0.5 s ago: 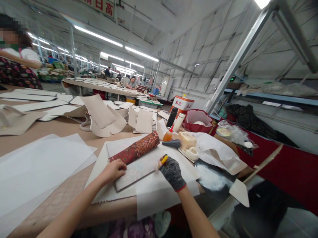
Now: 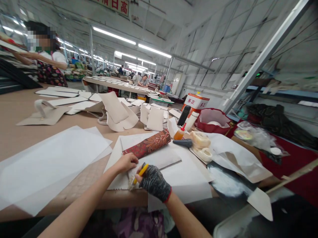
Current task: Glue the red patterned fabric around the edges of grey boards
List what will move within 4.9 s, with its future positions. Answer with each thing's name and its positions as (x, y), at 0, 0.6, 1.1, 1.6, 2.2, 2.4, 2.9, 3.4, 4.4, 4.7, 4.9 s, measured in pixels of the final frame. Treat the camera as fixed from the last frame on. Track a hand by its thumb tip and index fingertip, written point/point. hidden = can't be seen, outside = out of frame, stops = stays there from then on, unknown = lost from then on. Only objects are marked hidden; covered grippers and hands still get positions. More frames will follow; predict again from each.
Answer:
yellow-handled glue brush: (140, 176) (158, 164) (214, 160) (198, 166) (187, 155) (185, 155) (164, 163) (141, 177) (202, 155) (232, 177) (227, 171)
left hand: (135, 166)/(138, 165) (134, 173)/(138, 165) (134, 164)/(134, 166) (131, 152)/(132, 154) (133, 154)/(132, 157) (136, 152)/(131, 145) (136, 157)/(138, 160) (136, 163)/(139, 164) (134, 162)/(135, 164) (131, 152)/(131, 151) (131, 154)/(132, 155)
right hand: (137, 174)/(138, 173) (154, 164)/(154, 164) (211, 156)/(211, 160) (195, 163)/(193, 164) (187, 152)/(188, 153) (183, 153)/(184, 154) (163, 162)/(162, 161) (138, 174)/(138, 173) (200, 153)/(201, 155) (231, 172)/(233, 176) (222, 167)/(224, 171)

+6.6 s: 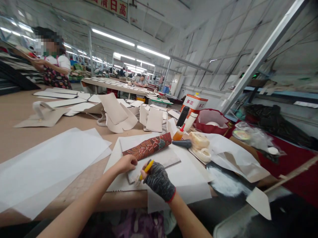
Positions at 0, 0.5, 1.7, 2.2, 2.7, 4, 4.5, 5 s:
yellow-handled glue brush: (145, 172) (168, 159) hidden hidden (181, 157) hidden (190, 153) (217, 162)
left hand: (133, 168)/(136, 167) (132, 172)/(136, 166) (131, 156)/(132, 157) unknown
right hand: (140, 171)/(140, 171) (165, 158)/(165, 159) unknown

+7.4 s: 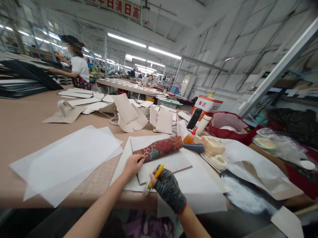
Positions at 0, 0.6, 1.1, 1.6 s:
yellow-handled glue brush: (155, 178) (161, 172) (186, 161) (199, 157)
left hand: (144, 159)/(146, 159) (145, 159)/(146, 159) (148, 168)/(147, 164) (144, 165)/(144, 168)
right hand: (148, 175)/(150, 175) (160, 168)/(161, 168) (188, 157)/(189, 157) (198, 155)/(198, 156)

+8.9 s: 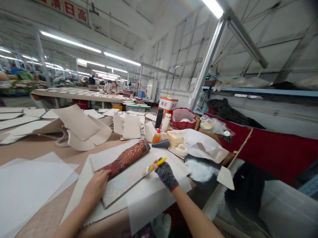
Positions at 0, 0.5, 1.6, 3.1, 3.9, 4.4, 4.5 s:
yellow-handled glue brush: (156, 165) (168, 155) (117, 192) (141, 175) (168, 160) (180, 154) (191, 156)
left hand: (108, 176)/(112, 173) (108, 177)/(109, 179) (109, 182)/(111, 182) (108, 189)/(111, 192) (107, 176)/(108, 179) unknown
right hand: (154, 162)/(156, 163) (163, 153)/(166, 154) (110, 193)/(112, 193) (137, 178)/(136, 178) unknown

